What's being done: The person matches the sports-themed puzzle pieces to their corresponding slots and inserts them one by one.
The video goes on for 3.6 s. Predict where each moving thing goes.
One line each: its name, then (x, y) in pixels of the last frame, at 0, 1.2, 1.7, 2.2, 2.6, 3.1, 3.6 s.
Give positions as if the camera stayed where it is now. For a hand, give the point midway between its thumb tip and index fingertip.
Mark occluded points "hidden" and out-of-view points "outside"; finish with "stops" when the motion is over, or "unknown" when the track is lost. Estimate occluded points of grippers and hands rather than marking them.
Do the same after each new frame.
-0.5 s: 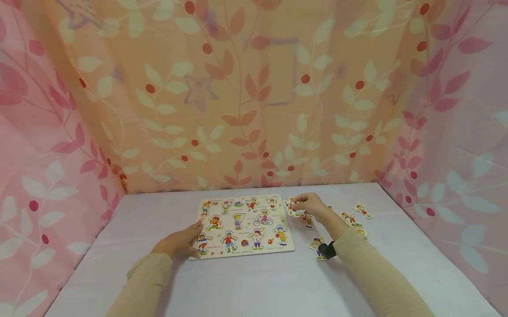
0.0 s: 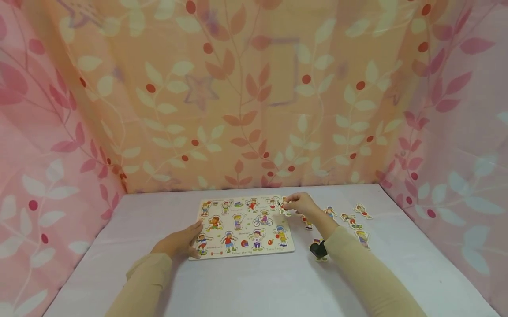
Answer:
soccer player puzzle piece: (284, 207) (264, 208) (257, 208) (254, 207) stops
right hand: (283, 205) (264, 204) (258, 204) (254, 203) (253, 204) (251, 204) (250, 207)

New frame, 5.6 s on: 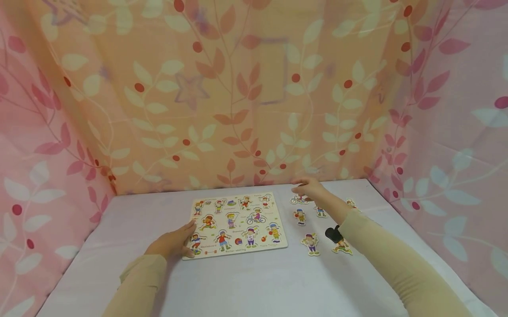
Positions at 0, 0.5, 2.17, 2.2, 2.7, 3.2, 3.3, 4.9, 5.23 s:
right hand: (291, 186) (311, 185) (352, 198) (353, 199) (356, 203) (353, 204) stops

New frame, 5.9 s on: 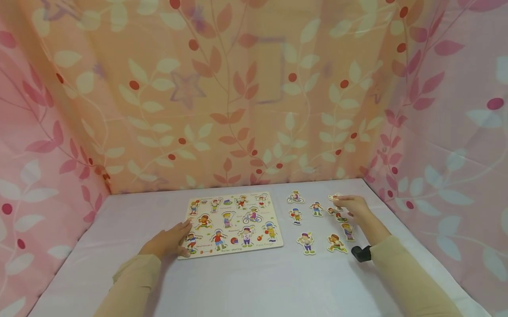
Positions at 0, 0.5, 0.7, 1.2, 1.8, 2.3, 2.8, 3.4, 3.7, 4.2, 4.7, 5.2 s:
small red-clad athlete puzzle piece: (336, 200) (319, 201) (314, 199) (298, 199) (285, 200) (276, 199) (270, 199) (265, 199) stops
right hand: (336, 203) (319, 203) (314, 202) (299, 202) (284, 202) (274, 201) (268, 200) (263, 200) (262, 200) (260, 200) (260, 202) (275, 196)

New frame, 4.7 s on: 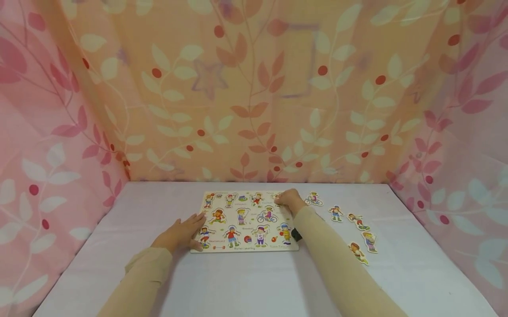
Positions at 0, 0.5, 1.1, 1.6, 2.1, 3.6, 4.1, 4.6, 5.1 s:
running child puzzle piece: (357, 253) (357, 253) (357, 253) (357, 253) (357, 253) (349, 245) (331, 238) (318, 234) (304, 229)
right hand: (276, 201) (291, 196) (330, 194) (344, 208) (352, 237) (350, 249) (330, 239) (317, 234) (303, 231)

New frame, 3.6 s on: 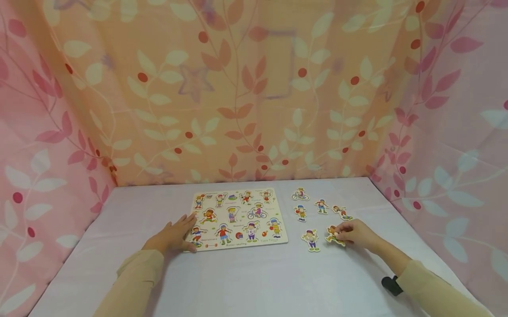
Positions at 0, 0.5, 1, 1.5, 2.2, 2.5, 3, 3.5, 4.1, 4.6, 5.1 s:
running child puzzle piece: (334, 235) (318, 229) (305, 226) (293, 223) (267, 222) (258, 220) (247, 219) (240, 217) (233, 217) (226, 217) (219, 217)
right hand: (335, 238) (317, 230) (305, 226) (291, 224) (267, 223) (255, 223) (246, 220) (238, 219) (231, 218) (225, 219) (218, 219)

